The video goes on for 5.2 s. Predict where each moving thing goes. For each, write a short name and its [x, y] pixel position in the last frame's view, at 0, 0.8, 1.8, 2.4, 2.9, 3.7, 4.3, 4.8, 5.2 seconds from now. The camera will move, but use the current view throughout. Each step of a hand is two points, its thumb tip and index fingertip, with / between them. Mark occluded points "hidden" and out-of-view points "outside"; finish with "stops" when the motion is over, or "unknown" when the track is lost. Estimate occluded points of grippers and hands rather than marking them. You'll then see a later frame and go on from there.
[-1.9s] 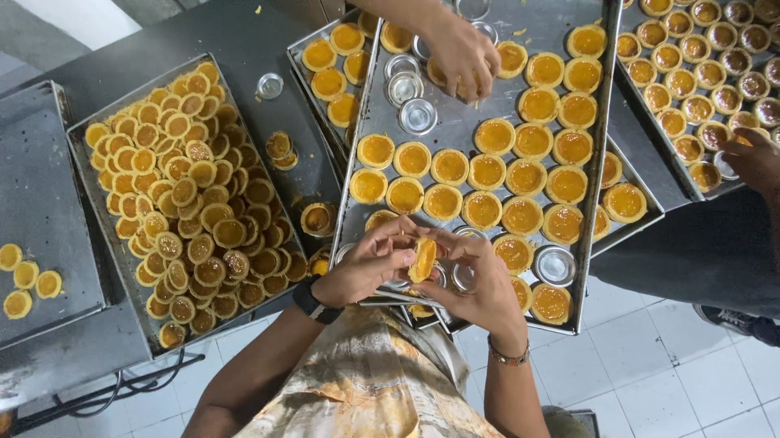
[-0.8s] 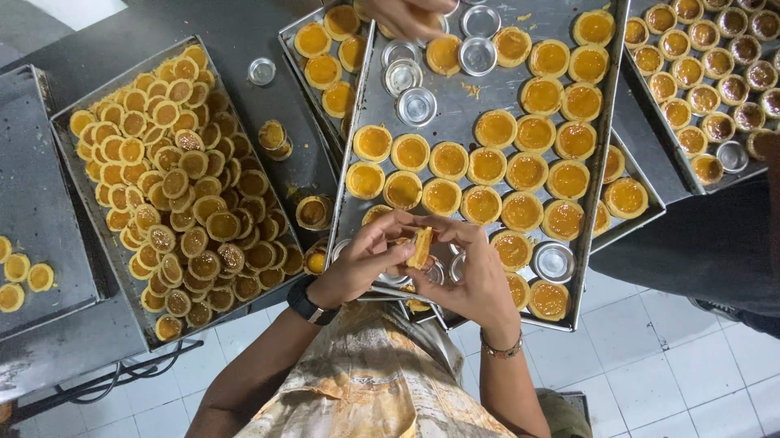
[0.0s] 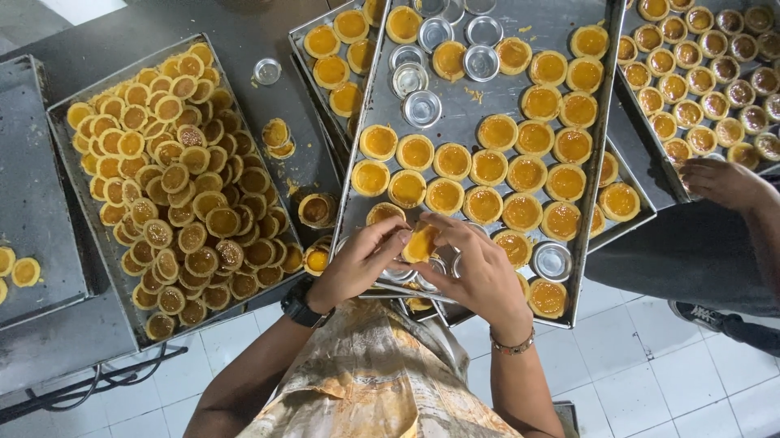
small yellow egg tart: [419, 245] [429, 233] [338, 238] [144, 239] hidden hidden hidden hidden hidden
small round metal tart mold: [409, 243] [418, 233] [349, 255] [355, 252] stops
small yellow egg tart: [518, 288] [518, 288] [518, 288] [518, 288] [514, 285] [491, 279] [490, 261] [484, 265] [473, 267]
small round metal tart mold: hidden hidden hidden hidden hidden [495, 286] [496, 266] [488, 268] [477, 270]
left hand: [405, 237]/[417, 242] [404, 241]/[408, 245] [285, 247]/[306, 243] [110, 286]/[124, 280] [270, 256]/[279, 248] [418, 243]/[386, 211] [404, 244]/[384, 208] [472, 292]/[485, 277] [468, 293]/[473, 281]
right hand: [414, 269]/[434, 244] [412, 257]/[455, 224] [328, 246]/[351, 233] [144, 255]/[160, 227] [480, 294]/[513, 279] [472, 292]/[504, 264] [526, 261]/[526, 243] [512, 258]/[510, 244] [498, 258]/[500, 245]

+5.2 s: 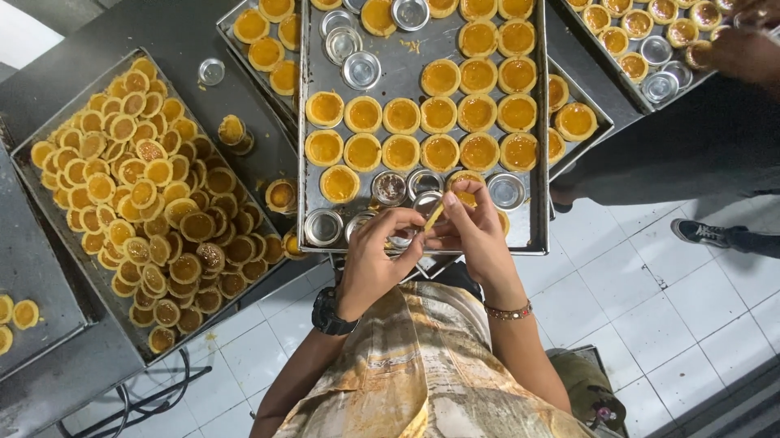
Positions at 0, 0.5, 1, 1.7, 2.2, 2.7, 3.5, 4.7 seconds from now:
small yellow egg tart: [435, 215] [429, 219] [451, 209] [458, 204] [447, 205] [438, 209] [522, 191] [404, 224]
small round metal tart mold: [430, 213] [419, 214] [429, 204] [430, 204] [421, 206] [413, 209] [440, 224] [440, 224]
left hand: [424, 236]/[425, 223] [414, 236]/[419, 225] [422, 231]/[432, 220] [423, 232]/[445, 203] [419, 233]/[437, 200] [409, 229]/[428, 198] [423, 217]/[426, 196] [396, 222]/[406, 204]
right hand: [449, 197]/[454, 186] [436, 203]/[449, 182] [422, 226]/[462, 174] [430, 220]/[467, 190] [425, 228]/[453, 194] [419, 237]/[450, 209] [489, 215]/[538, 177] [505, 236]/[521, 210]

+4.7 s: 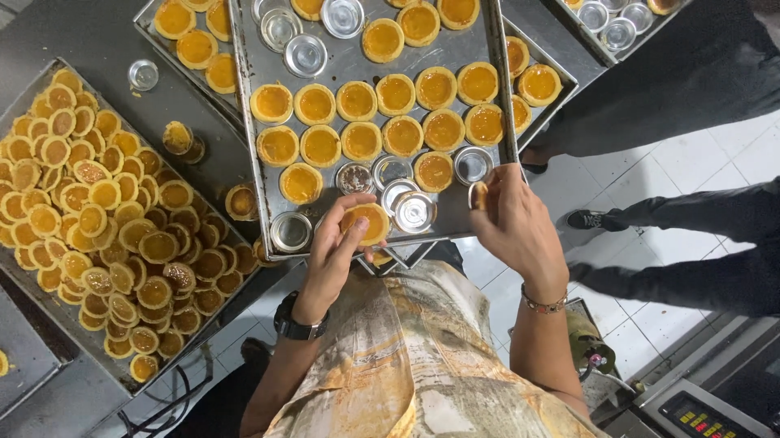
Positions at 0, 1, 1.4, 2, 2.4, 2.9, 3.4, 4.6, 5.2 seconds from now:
small yellow egg tart: [366, 224] [364, 236] [363, 240] [360, 241] [361, 242] [365, 246] [368, 244] [369, 247] [366, 253]
small yellow egg tart: [479, 196] [479, 118] [477, 119] [481, 122] [493, 77] [475, 85] [483, 85] [444, 75] [438, 76]
small yellow egg tart: [484, 124] [484, 124] [478, 123] [479, 126] [487, 78] [470, 88] [473, 87] [433, 74] [430, 78]
small yellow egg tart: [478, 83] [478, 83] [478, 83] [478, 83] [478, 83] [471, 92] [467, 88] [429, 74] [425, 78]
left hand: [361, 220]/[370, 197] [358, 233]/[368, 208] [356, 238]/[368, 213] [349, 235]/[366, 214] [355, 240]/[372, 222] [353, 240]/[371, 219] [359, 238]/[375, 218] [360, 240]/[379, 220] [359, 244]/[378, 223]
right hand: [477, 218]/[490, 188] [478, 147]/[483, 95] [470, 146]/[481, 95] [467, 150]/[484, 104] [491, 100]/[498, 53] [476, 122]/[469, 74] [465, 120]/[471, 68] [430, 95]/[426, 46] [428, 109]/[422, 51]

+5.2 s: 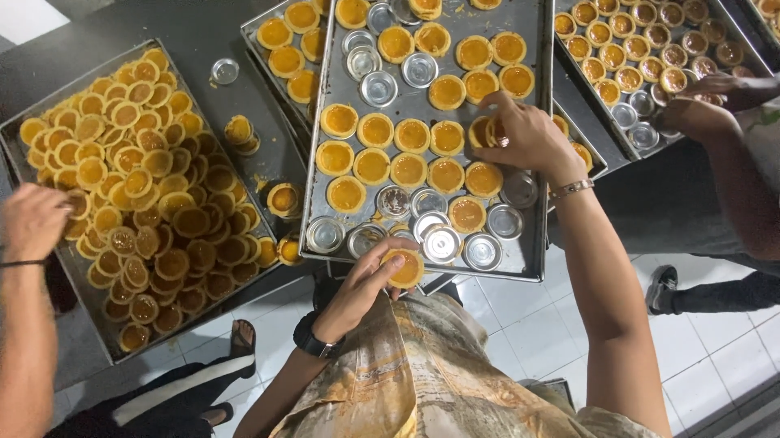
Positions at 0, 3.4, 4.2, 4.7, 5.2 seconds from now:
small yellow egg tart: [402, 268] [98, 295] [142, 335] hidden hidden
small yellow egg tart: [496, 131] [421, 200] [185, 288] [157, 289] [142, 262]
small yellow egg tart: [489, 131] [404, 211] [159, 295] [129, 296] [112, 267]
small yellow egg tart: [481, 131] [407, 215] [177, 290] [150, 291] [135, 263]
small yellow egg tart: [480, 137] [391, 231] [153, 296] [124, 298] [108, 269]
left hand: [400, 257]/[418, 244] [133, 297]/[138, 289] [156, 319]/[161, 319] [77, 319]/[81, 312] [65, 246]/[66, 241]
right hand: [478, 157]/[484, 109] [403, 240]/[405, 184] [176, 307]/[175, 271] [143, 309]/[149, 271] [128, 278]/[134, 243]

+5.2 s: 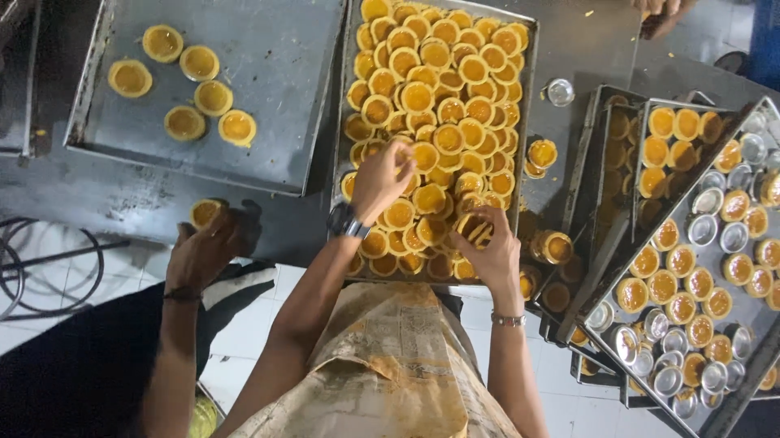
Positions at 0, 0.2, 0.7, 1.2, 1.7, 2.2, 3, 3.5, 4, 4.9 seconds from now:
small yellow egg tart: [479, 232] [486, 182] [477, 110] [483, 56] [466, 114] hidden hidden hidden hidden hidden
small yellow egg tart: [472, 227] [480, 179] [468, 114] [467, 65] [466, 71] hidden hidden hidden hidden hidden
small yellow egg tart: [466, 225] [473, 178] [460, 119] [460, 68] hidden hidden hidden hidden hidden hidden
small yellow egg tart: [462, 224] [468, 179] [456, 122] hidden hidden hidden hidden hidden hidden hidden
small yellow egg tart: [633, 293] [633, 293] [633, 293] [633, 293] [633, 293] [629, 295] [630, 312] [644, 320] stops
small round metal tart mold: hidden hidden hidden hidden hidden [646, 301] [674, 325] [699, 336] [692, 331] [699, 337]
left hand: [414, 165]/[408, 157] [393, 188]/[390, 187] [332, 228]/[346, 230] [301, 231]/[323, 231] [305, 237]/[330, 239] [430, 222]/[435, 228] [691, 354]/[701, 320] [726, 366]/[736, 333] [678, 351]/[713, 328] [662, 345]/[711, 333]
right hand: [454, 235]/[477, 209] [461, 187]/[484, 163] [457, 125]/[479, 101] [449, 85]/[485, 63] [436, 112]/[474, 93] [647, 292]/[677, 280] [693, 343]/[703, 308] [685, 341]/[696, 317] [682, 340]/[706, 329] [691, 343]/[715, 344]

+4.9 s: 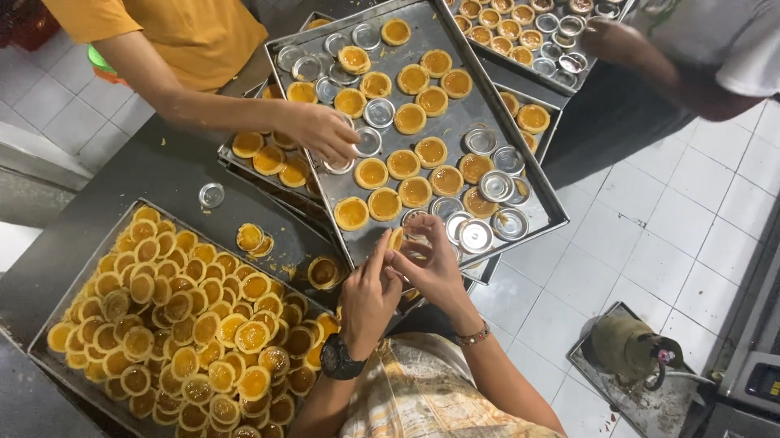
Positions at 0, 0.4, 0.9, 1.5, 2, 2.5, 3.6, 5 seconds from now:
small yellow egg tart: [396, 241] [398, 243] [381, 247] [380, 252] [372, 266] [370, 262] [367, 261] [374, 271]
small round metal tart mold: [391, 241] [394, 242] [380, 245] [378, 250] hidden hidden hidden hidden
left hand: [387, 275]/[389, 233] [393, 277]/[393, 239] [379, 278]/[378, 242] [377, 270]/[376, 239] [359, 267]/[368, 247] [367, 273]/[362, 262] [362, 264]/[362, 259] [369, 259]/[368, 261]
right hand: [388, 256]/[410, 224] [392, 251]/[414, 224] [383, 252]/[406, 223] [388, 241]/[404, 220] [382, 294]/[372, 239] [374, 284]/[380, 231] [372, 280]/[376, 237] [379, 286]/[377, 243]

